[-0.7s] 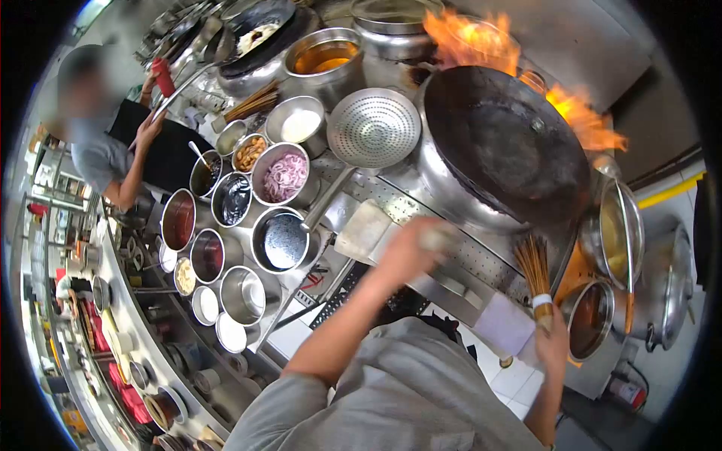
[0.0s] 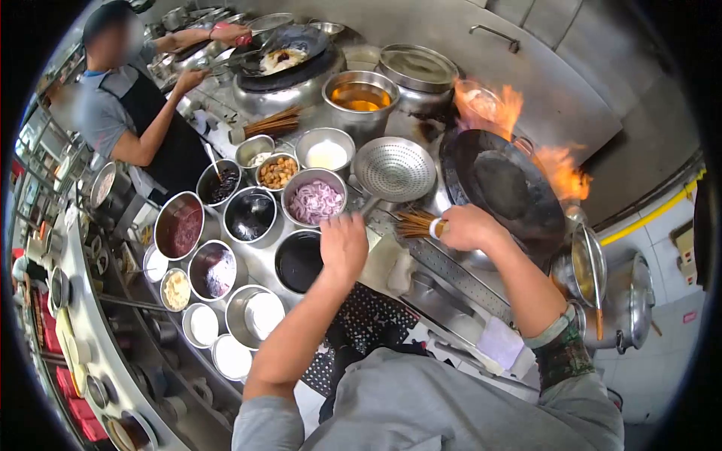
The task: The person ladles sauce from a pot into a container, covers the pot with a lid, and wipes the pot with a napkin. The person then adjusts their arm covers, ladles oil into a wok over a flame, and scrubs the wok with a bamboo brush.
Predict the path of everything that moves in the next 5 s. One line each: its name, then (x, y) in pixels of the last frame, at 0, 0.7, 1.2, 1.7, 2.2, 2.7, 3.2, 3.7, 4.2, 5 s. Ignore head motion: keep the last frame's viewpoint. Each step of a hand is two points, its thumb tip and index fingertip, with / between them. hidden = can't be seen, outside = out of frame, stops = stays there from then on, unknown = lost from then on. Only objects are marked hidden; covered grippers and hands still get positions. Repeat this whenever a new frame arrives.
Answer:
bamboo wok brush: (426, 225) (515, 306) (527, 317) (535, 328) (521, 202) (521, 202) (527, 180) (528, 191) (568, 208) (568, 218)
left hand: (354, 225)/(352, 219) (348, 228)/(352, 216) (365, 257)/(363, 235) (384, 304)/(384, 291) (416, 317)/(414, 301) (501, 301)/(500, 285) (528, 263)/(526, 250) (524, 251)/(523, 243) (524, 248)/(522, 240) (533, 253)/(520, 242)
right hand: (442, 231)/(448, 228) (529, 316)/(528, 307) (541, 334)/(541, 330) (550, 343)/(550, 341) (538, 214)/(541, 211) (541, 197)/(541, 186) (541, 203)/(544, 197) (542, 203)/(539, 192) (575, 222)/(572, 222) (584, 225)/(579, 220)

